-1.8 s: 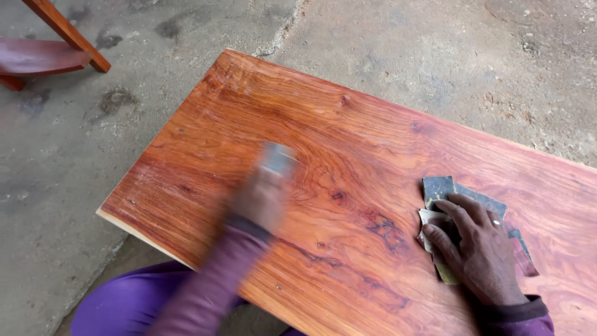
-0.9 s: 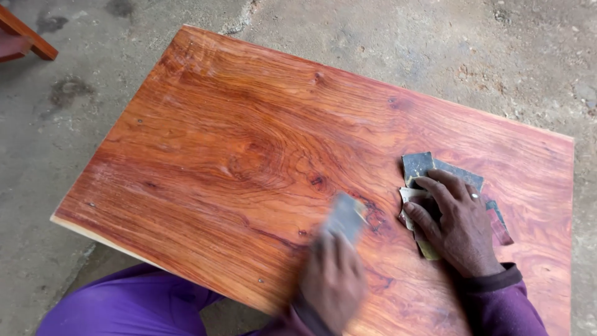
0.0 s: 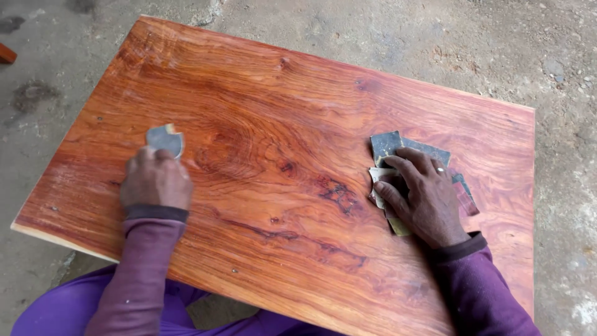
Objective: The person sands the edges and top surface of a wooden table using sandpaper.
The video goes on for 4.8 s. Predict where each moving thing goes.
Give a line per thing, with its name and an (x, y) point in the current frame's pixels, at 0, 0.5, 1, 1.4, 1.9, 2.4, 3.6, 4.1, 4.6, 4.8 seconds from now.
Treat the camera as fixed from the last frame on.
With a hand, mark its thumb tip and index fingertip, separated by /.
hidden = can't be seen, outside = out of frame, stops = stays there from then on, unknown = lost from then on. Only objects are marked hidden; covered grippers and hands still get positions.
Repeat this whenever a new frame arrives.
small grey sandpaper piece: (165, 143) (332, 209) (276, 218) (227, 211) (174, 190) (111, 189) (142, 198) (131, 193) (83, 186) (116, 212)
reddish wooden table: (297, 168) (297, 168) (292, 165) (256, 165) (230, 156) (232, 155) (228, 157) (232, 155) (230, 161) (231, 155)
left hand: (195, 159)/(179, 159) (337, 253)/(327, 241) (82, 157)/(54, 159) (85, 161)/(75, 161) (71, 164)/(81, 156) (55, 177)/(61, 174) (55, 177)/(60, 176) (51, 176)/(57, 177) (36, 172)/(49, 175) (34, 168)/(60, 179)
right hand: (379, 186)/(389, 160) (345, 222)/(348, 191) (278, 250)/(276, 214) (227, 249)/(224, 215) (170, 229)/(166, 199) (112, 222)/(103, 200) (143, 225)/(127, 202) (133, 226)/(118, 198) (96, 221)/(78, 202) (120, 246)/(102, 224)

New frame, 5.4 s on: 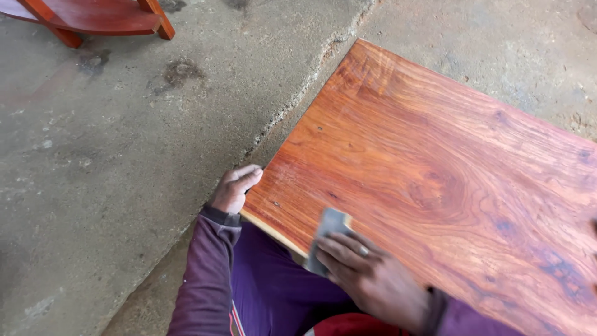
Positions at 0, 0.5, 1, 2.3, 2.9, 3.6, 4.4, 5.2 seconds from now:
small grey sandpaper piece: (327, 240) (299, 230) (300, 229) (256, 193) (255, 190) (279, 222) (244, 218) (307, 237)
left hand: (258, 172)/(263, 169) (252, 172)/(262, 170) (257, 176)/(269, 173) (248, 180)/(262, 178) (256, 185)/(265, 180) (257, 181)/(269, 180) (256, 186)/(268, 182) (259, 181)/(271, 179)
right hand: (328, 278)/(315, 249) (292, 261)/(278, 234) (293, 263)/(280, 233) (255, 229)/(243, 208) (254, 219)/(244, 202) (276, 256)/(265, 236) (242, 226)/(251, 214) (293, 271)/(300, 260)

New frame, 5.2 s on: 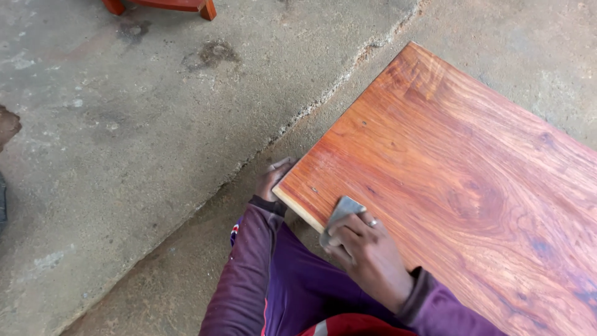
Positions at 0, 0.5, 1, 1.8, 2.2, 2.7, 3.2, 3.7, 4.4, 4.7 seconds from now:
small grey sandpaper piece: (341, 217) (334, 207) (343, 200) (383, 229) (438, 190) (467, 233) (354, 137) (387, 142) (444, 165) (423, 132)
reddish wooden table: (493, 217) (495, 216) (501, 217) (511, 220) (514, 224) (514, 221) (512, 217) (516, 220) (512, 214) (513, 222)
left hand: (288, 162)/(299, 162) (291, 168)/(298, 163) (301, 148)/(294, 154) (321, 142)/(299, 157) (320, 136)/(308, 146) (320, 140)/(310, 148) (312, 136)/(303, 140) stops
right hand: (323, 249)/(331, 238) (323, 242)/(329, 227) (324, 240)/(325, 226) (369, 270)/(375, 259) (434, 211)/(434, 209) (453, 254)/(454, 231) (352, 142)/(357, 129) (386, 134)/(391, 127) (435, 167)/(442, 150) (428, 136)/(425, 123)

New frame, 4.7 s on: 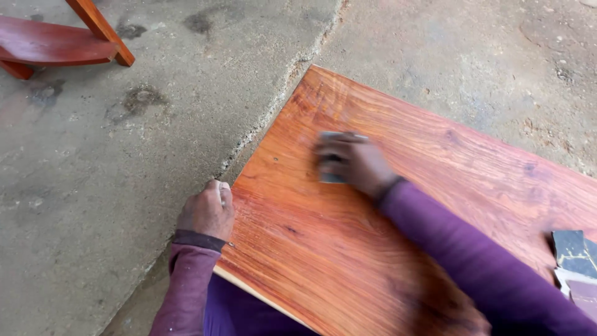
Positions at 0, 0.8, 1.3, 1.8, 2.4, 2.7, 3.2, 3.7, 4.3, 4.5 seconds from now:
small grey sandpaper piece: (330, 157) (332, 148) (372, 143) (432, 169) (299, 112) (375, 164) (345, 143) (317, 129) (449, 170) (357, 123)
right hand: (335, 161)/(330, 147) (333, 154)/(332, 139) (368, 147)/(368, 135) (425, 186)/(420, 170) (295, 127)/(298, 114) (361, 174)/(363, 160) (343, 155)/(339, 146) (312, 135)/(312, 127) (439, 178)/(439, 166) (353, 132)/(351, 124)

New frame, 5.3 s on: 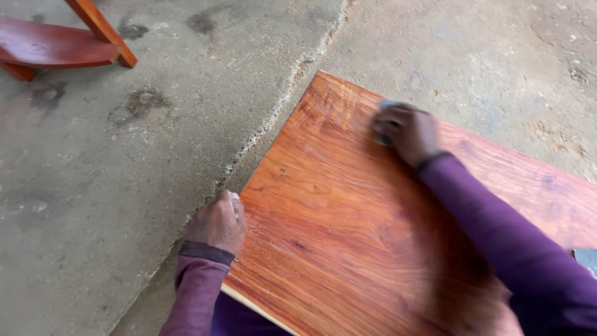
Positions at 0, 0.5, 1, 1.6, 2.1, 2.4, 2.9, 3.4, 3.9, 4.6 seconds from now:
small grey sandpaper piece: (385, 122) (433, 143) (345, 100) (367, 104) (369, 106) (325, 86) (330, 92) (523, 172) (417, 126) outside
reddish wooden table: (437, 241) (438, 245) (440, 245) (433, 238) (436, 244) (431, 237) (440, 246) (431, 250) (435, 265) (428, 257)
left hand: (235, 197)/(229, 202) (232, 196)/(226, 201) (234, 197)/(228, 202) (236, 195)/(230, 204) (233, 197)/(227, 203) (238, 195)/(232, 203) (236, 196)/(230, 201) (237, 197)/(231, 206) (234, 193)/(229, 203) (217, 196)/(212, 196)
right hand: (379, 126)/(378, 121) (430, 144)/(425, 141) (348, 93)/(347, 91) (363, 96)/(363, 93) (355, 95)/(354, 93) (322, 76)/(322, 74) (326, 93)/(325, 90) (521, 161)/(524, 155) (426, 120)/(428, 124) outside

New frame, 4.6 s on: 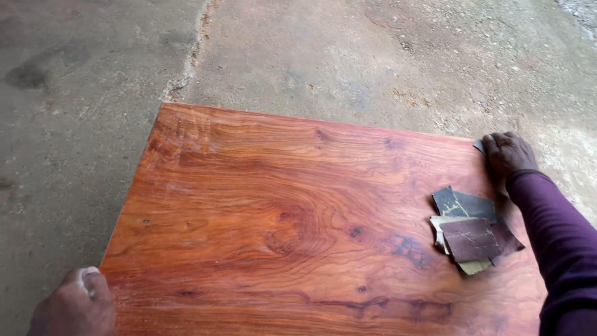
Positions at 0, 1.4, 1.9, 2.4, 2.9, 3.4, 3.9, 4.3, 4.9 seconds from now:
small grey sandpaper piece: (480, 147) (400, 142) (479, 144) (484, 144) (488, 139) (368, 134) (191, 115) (227, 113) (170, 115)
reddish wooden table: (336, 233) (330, 231) (330, 229) (333, 230) (333, 226) (329, 225) (324, 223) (302, 227) (263, 251)
left hand: (91, 272)/(88, 274) (82, 274)/(72, 276) (90, 272)/(84, 273) (99, 268)/(90, 265) (95, 268)/(89, 269) unknown
right hand: (483, 137)/(483, 138) (409, 144)/(405, 129) (489, 140)/(488, 134) (493, 138)/(495, 140) (492, 139)/(496, 146) (376, 135)/(372, 122) (193, 114)/(198, 109) (230, 114)/(227, 102) (169, 108)/(169, 103)

